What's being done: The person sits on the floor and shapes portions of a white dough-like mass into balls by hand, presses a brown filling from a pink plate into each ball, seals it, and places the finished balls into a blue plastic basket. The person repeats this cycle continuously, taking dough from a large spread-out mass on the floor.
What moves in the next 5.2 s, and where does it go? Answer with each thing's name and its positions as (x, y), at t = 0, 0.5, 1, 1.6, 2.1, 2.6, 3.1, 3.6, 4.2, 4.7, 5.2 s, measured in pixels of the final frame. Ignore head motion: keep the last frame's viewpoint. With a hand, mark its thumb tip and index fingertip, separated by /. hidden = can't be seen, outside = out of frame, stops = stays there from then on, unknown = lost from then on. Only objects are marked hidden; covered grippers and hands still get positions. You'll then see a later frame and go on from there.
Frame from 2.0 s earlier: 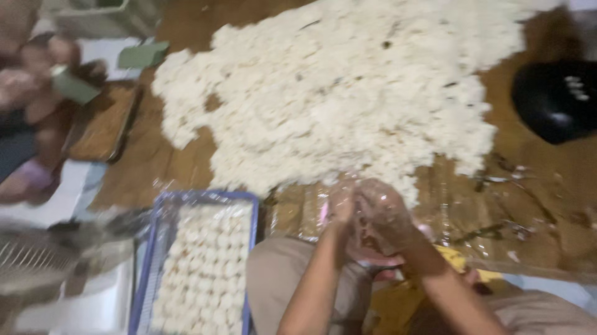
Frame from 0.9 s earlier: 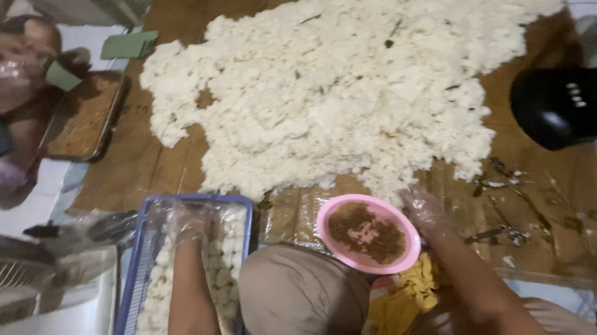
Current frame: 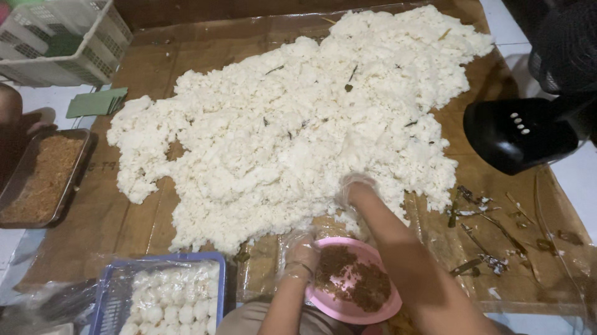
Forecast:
pink oval plate of brown filling: (353, 280) (339, 273) (320, 267) stops
white rice ball: hidden hidden hidden hidden hidden hidden hidden hidden hidden (311, 252) (306, 236)
left hand: (312, 241)/(315, 235) (303, 241)/(301, 240) (299, 239)/(297, 234) (298, 234)/(291, 226) (296, 230)/(291, 223) (294, 226)/(291, 222) (292, 224)/(288, 218) (287, 228)/(283, 222) (315, 239)/(312, 231) (301, 228)/(314, 229) (307, 228)/(302, 225)
right hand: (348, 203)/(352, 194) (389, 222)/(379, 207) (411, 232)/(412, 219) (373, 222)/(366, 223) (375, 205)/(378, 200) (383, 201)/(385, 198) (395, 222)/(388, 203) (403, 218)/(401, 212) (376, 229)/(376, 227) (309, 252)/(312, 236) (308, 269)/(322, 258)

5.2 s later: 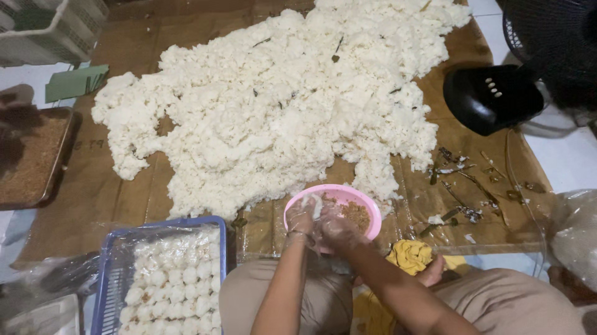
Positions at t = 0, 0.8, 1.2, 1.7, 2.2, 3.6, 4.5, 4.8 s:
white rice ball: (312, 205) (317, 205) hidden hidden hidden (311, 206) (156, 235) hidden
left hand: (314, 197)/(308, 195) (311, 198)/(311, 192) (301, 194)/(314, 194) (307, 192)/(320, 195) (304, 192)/(314, 194) (297, 190)/(316, 195) (172, 226)/(163, 226) (178, 257)/(165, 263)
right hand: (318, 232)/(329, 223) (334, 204)/(334, 210) (311, 217)/(306, 201) (322, 194)/(319, 195) (315, 215)/(303, 200) (420, 226)/(419, 207) (395, 211)/(393, 199) (401, 214)/(401, 196)

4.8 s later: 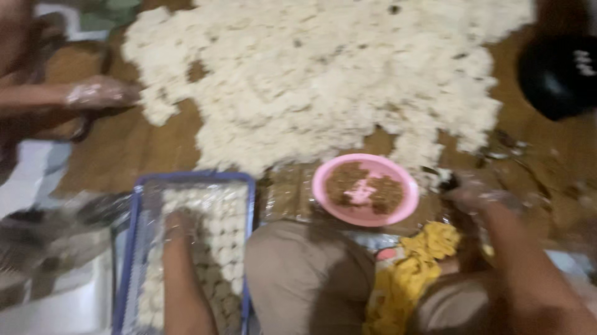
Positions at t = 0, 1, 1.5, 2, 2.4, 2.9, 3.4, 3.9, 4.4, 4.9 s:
white rice ball: hidden hidden hidden hidden hidden hidden hidden (341, 174) (343, 173) (363, 187)
left hand: (198, 211)/(185, 216) (412, 148)/(407, 145) (389, 152)/(387, 133) (315, 178)/(300, 170) (324, 182)/(314, 182) (345, 171)/(335, 160) (352, 155)/(363, 153) (323, 158)/(336, 160) (342, 172)/(340, 162) (350, 175)/(355, 171)
right hand: (433, 192)/(436, 172) (426, 147)/(425, 137) (417, 147)/(411, 137) (423, 179)/(420, 172) (419, 174)/(419, 169) (419, 162)/(415, 156) (377, 171)/(375, 166) (344, 184)/(344, 165) (343, 220)/(358, 203) (380, 182)/(374, 180)

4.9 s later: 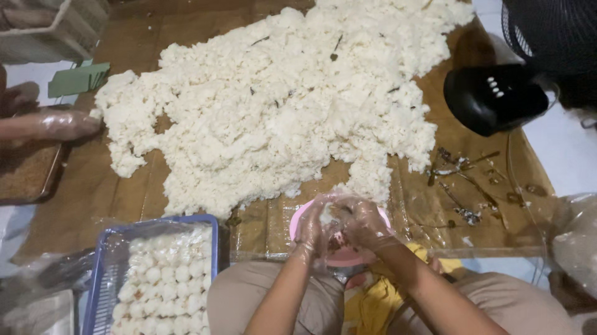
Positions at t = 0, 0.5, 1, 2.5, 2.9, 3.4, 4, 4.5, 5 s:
white rice ball: (328, 215) (320, 207) hidden (206, 201) hidden hidden hidden hidden hidden
left hand: (317, 205)/(323, 200) (306, 198)/(309, 192) (308, 200)/(330, 204) (219, 209)/(213, 203) (134, 265)/(131, 263) (155, 237)/(148, 234) (320, 197)/(319, 192) (301, 195)/(314, 198) (312, 206)/(314, 200)
right hand: (339, 209)/(335, 208) (341, 209)/(336, 215) (321, 215)/(320, 203) (383, 196)/(388, 190) (387, 196)/(383, 185) (397, 202)/(396, 197) (353, 198)/(350, 191) (316, 228)/(313, 213) (314, 241)/(320, 228)

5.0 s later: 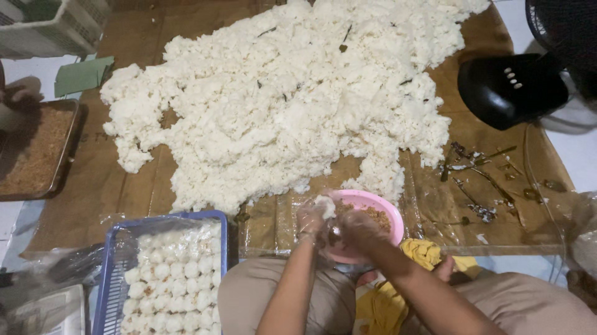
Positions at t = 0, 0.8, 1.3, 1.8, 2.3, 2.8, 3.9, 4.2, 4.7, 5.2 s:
white rice ball: (325, 207) (327, 203) (334, 200) (341, 197) (332, 204) (324, 210) hidden hidden hidden hidden
left hand: (326, 200)/(327, 194) (315, 195)/(324, 189) (315, 193)/(333, 197) (320, 188)/(332, 191) (326, 194)/(327, 196) (312, 192)/(323, 203) (186, 235)/(179, 230) (223, 220)/(217, 219) (327, 186)/(324, 180) (327, 192)/(333, 186)
right hand: (330, 236)/(336, 223) (339, 204)/(338, 207) (328, 215)/(327, 202) (337, 204)/(339, 194) (336, 211)/(331, 207) (334, 208)/(329, 200) (402, 190)/(401, 183) (402, 190)/(402, 180) (393, 172)/(390, 169) (367, 204)/(367, 200)

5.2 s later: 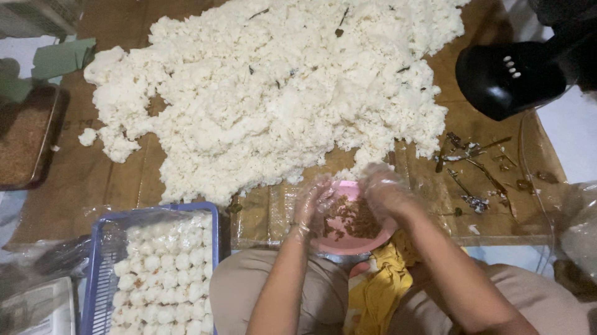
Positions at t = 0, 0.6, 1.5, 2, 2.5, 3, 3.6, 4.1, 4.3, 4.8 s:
white rice ball: hidden (316, 191) (315, 196) (323, 191) hidden hidden (326, 200) (213, 188) hidden hidden
left hand: (320, 183)/(326, 177) (321, 191)/(313, 181) (310, 192)/(314, 180) (325, 191)/(322, 180) (302, 185)/(322, 187) (318, 183)/(331, 185) (326, 188)/(326, 185) (220, 192)/(214, 183) (165, 218)/(161, 217) (204, 197)/(196, 205)
right hand: (360, 195)/(360, 190) (317, 220)/(318, 197) (326, 206)/(334, 215) (331, 188)/(329, 188) (315, 207)/(316, 184) (341, 182)/(331, 181) (342, 184)/(337, 186) (388, 183)/(388, 171) (390, 173)/(391, 173) (400, 182)/(400, 175)

